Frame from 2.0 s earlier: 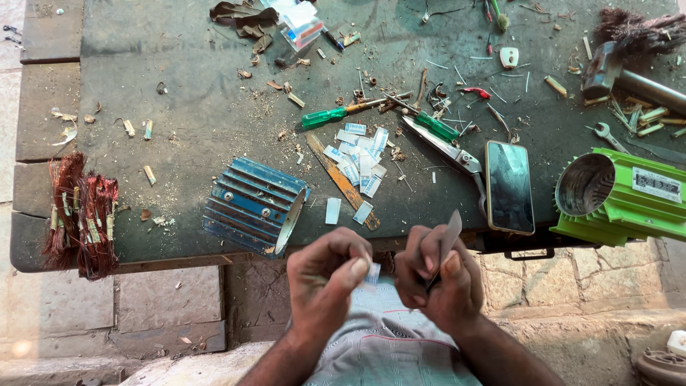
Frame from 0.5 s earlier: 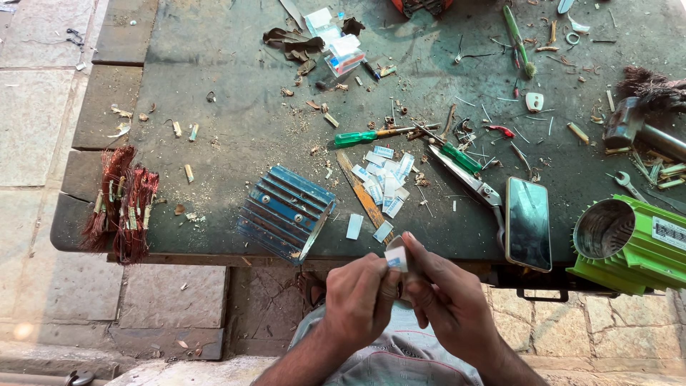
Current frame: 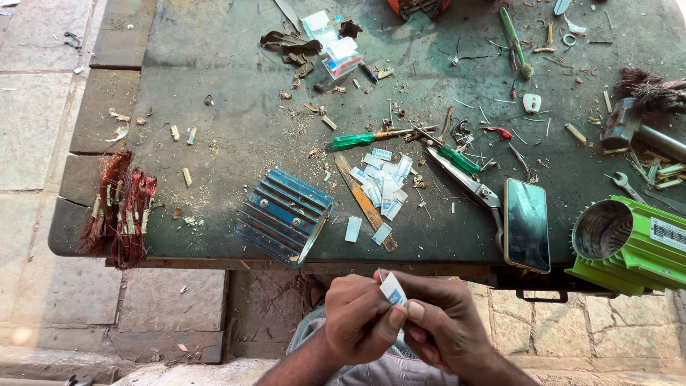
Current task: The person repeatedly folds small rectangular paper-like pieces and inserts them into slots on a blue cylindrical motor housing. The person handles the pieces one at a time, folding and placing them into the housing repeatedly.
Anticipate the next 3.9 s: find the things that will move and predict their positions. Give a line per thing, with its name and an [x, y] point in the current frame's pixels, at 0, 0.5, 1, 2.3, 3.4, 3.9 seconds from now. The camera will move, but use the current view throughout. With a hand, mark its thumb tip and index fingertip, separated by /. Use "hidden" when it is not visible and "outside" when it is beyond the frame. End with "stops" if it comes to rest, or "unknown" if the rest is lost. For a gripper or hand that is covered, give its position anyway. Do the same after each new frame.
flat metal strip: [386, 277] [414, 267] [408, 259] [405, 272] [410, 283] [424, 294]
small white and blue paper piece: [393, 289] [390, 293] [395, 274] [392, 259] [394, 265] hidden
left hand: [401, 307]/[386, 318] [393, 305]/[380, 312] [392, 260]/[395, 246] [392, 276]/[393, 267] [390, 276]/[396, 272] [393, 278]/[397, 273]
right hand: [407, 301]/[383, 278] [429, 294]/[413, 257] [408, 277]/[409, 244] [413, 285]/[402, 254] [429, 306]/[396, 252] [429, 334]/[397, 254]

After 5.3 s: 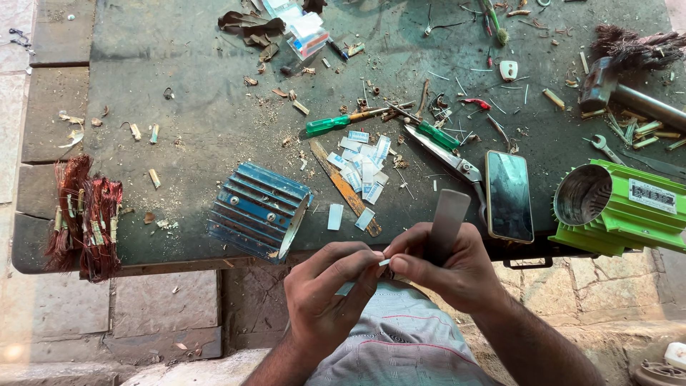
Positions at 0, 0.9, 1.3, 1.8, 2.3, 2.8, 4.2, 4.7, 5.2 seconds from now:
flat metal strip: [446, 225] [401, 251] [384, 268] [386, 261] [388, 255] hidden [374, 259] [363, 267] [393, 242]
small white and blue paper piece: [384, 263] [388, 278] hidden hidden hidden [375, 300] [375, 267] [372, 282] [378, 258]
left hand: [379, 266]/[376, 254] [379, 276]/[373, 271] [380, 284]/[371, 281] [366, 280]/[362, 278] [387, 280]/[382, 270] [368, 282]/[375, 287] [382, 281]/[375, 288] [386, 299]/[375, 302] [370, 274]/[365, 273]
right hand: [401, 262]/[392, 255] [403, 261]/[395, 256] [399, 276]/[386, 274] [418, 295]/[418, 304] [397, 268]/[387, 267] [425, 283]/[420, 294] [388, 288]/[376, 239] [396, 286]/[365, 265] [386, 266]/[383, 231]

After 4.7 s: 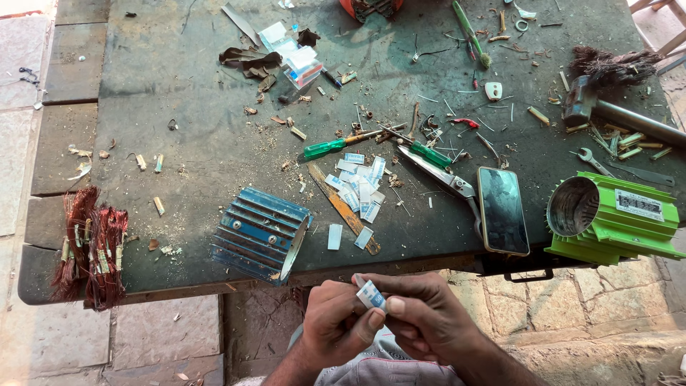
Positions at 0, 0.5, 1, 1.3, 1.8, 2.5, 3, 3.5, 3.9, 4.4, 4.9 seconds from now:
flat metal strip: [362, 282] [392, 258] [392, 208] [400, 231] [414, 269] [393, 268] [389, 286] stops
small white and blue paper piece: [371, 296] [377, 274] hidden hidden hidden hidden hidden hidden hidden hidden hidden
small white and blue paper piece: [334, 237] [334, 237] [334, 237] [335, 233] [359, 245] [369, 254] [378, 263] [378, 269] [378, 270] [375, 265] [372, 264]
left hand: [384, 312]/[374, 316] [370, 290]/[365, 289] [343, 248]/[319, 237] [342, 249]/[327, 251] [364, 266]/[352, 259] [383, 281]/[380, 271] [375, 293]/[378, 281] stops
right hand: [394, 300]/[364, 281] [386, 282]/[381, 248] [387, 222]/[390, 202] [397, 244]/[395, 227] [408, 261]/[397, 240] [404, 281]/[389, 253] [401, 298]/[381, 269] [400, 304]/[381, 272] stops

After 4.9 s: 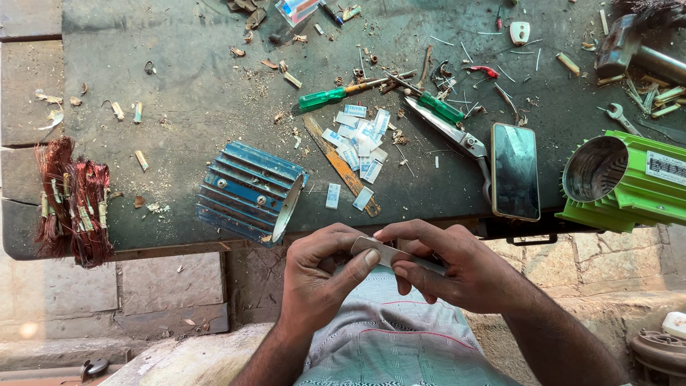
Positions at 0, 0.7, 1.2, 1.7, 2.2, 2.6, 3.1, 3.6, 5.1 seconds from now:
flat metal strip: [387, 254] [395, 262] [396, 263] [398, 271] [447, 202] [420, 202] [427, 227] [434, 232] [383, 235]
small white and blue paper piece: [369, 238] hidden hidden hidden [368, 242] [377, 244] [380, 251] [384, 263] hidden
left hand: [371, 258]/[375, 249] [371, 257]/[374, 250] [370, 259]/[374, 250] [372, 257]/[378, 248] [368, 246]/[372, 232] [371, 247]/[366, 233] [378, 258]/[374, 247] stops
right hand: [398, 272]/[379, 234] [409, 287]/[371, 226] [411, 289]/[373, 227] [405, 308]/[375, 234] [423, 228]/[407, 199] [392, 240]/[382, 237] [390, 251]/[391, 249] [393, 260]/[397, 257] [393, 245]/[384, 250]

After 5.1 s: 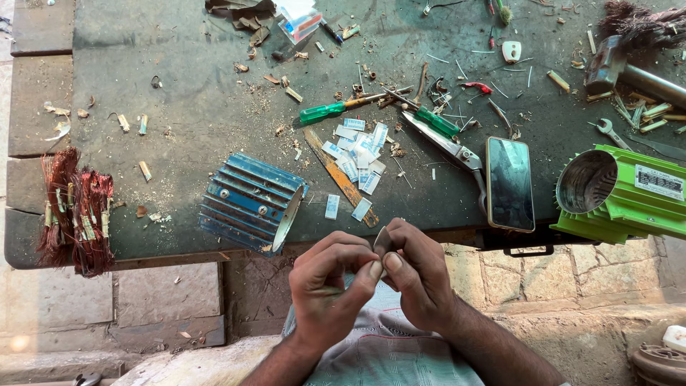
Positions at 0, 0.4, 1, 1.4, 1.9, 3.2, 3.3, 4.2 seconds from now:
flat metal strip: [383, 243] [387, 256] [414, 228] [399, 254] [432, 245] [415, 236] [404, 234] [400, 232]
small white and blue paper piece: hidden hidden [374, 249] [360, 250] [385, 244] [366, 248] [375, 237] hidden
left hand: [375, 265]/[374, 260] [378, 268]/[378, 270] [364, 247]/[364, 242] [372, 266]/[369, 234] [393, 267]/[386, 264] [371, 260]/[362, 272] [374, 249]/[367, 262] [358, 228]/[366, 223]
right hand: [392, 254]/[383, 259] [401, 262]/[388, 268] [387, 249]/[385, 241] [377, 277]/[380, 272] [394, 263]/[394, 257] [424, 234]/[393, 222] [408, 238]/[395, 208] [402, 239]/[397, 205]

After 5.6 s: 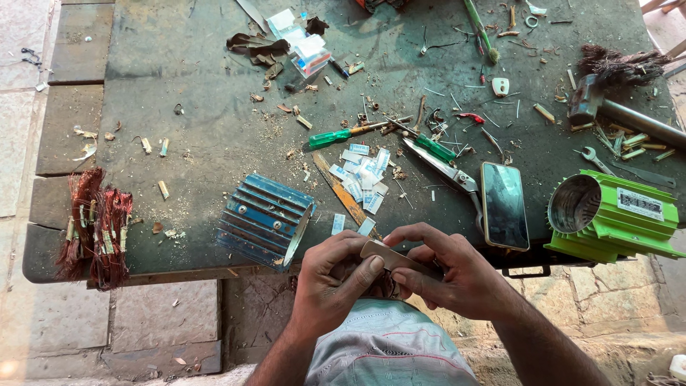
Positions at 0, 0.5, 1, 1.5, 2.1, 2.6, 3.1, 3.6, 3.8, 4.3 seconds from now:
flat metal strip: [397, 262] [391, 265] [407, 280] [404, 280] [402, 243] [426, 227] [436, 232] [437, 246] [441, 247] [447, 246]
small white and blue paper piece: [378, 243] [375, 245] hidden hidden [369, 256] [384, 257] [390, 261] [396, 287] [393, 284] [391, 282]
left hand: [377, 263]/[381, 251] [369, 257]/[376, 251] [369, 263]/[378, 256] [373, 261]/[380, 260] [374, 272]/[375, 260] [379, 266]/[377, 255] [388, 276]/[386, 262] [391, 274]/[387, 270] [384, 273]/[389, 269] [384, 277]/[382, 271]
right hand: [399, 277]/[388, 243] [401, 289]/[382, 241] [413, 305]/[380, 233] [401, 313]/[379, 238] [412, 273]/[408, 225] [401, 255]/[390, 253] [402, 264]/[397, 261] [403, 274]/[403, 276] [405, 274]/[406, 275] [412, 272]/[403, 269]

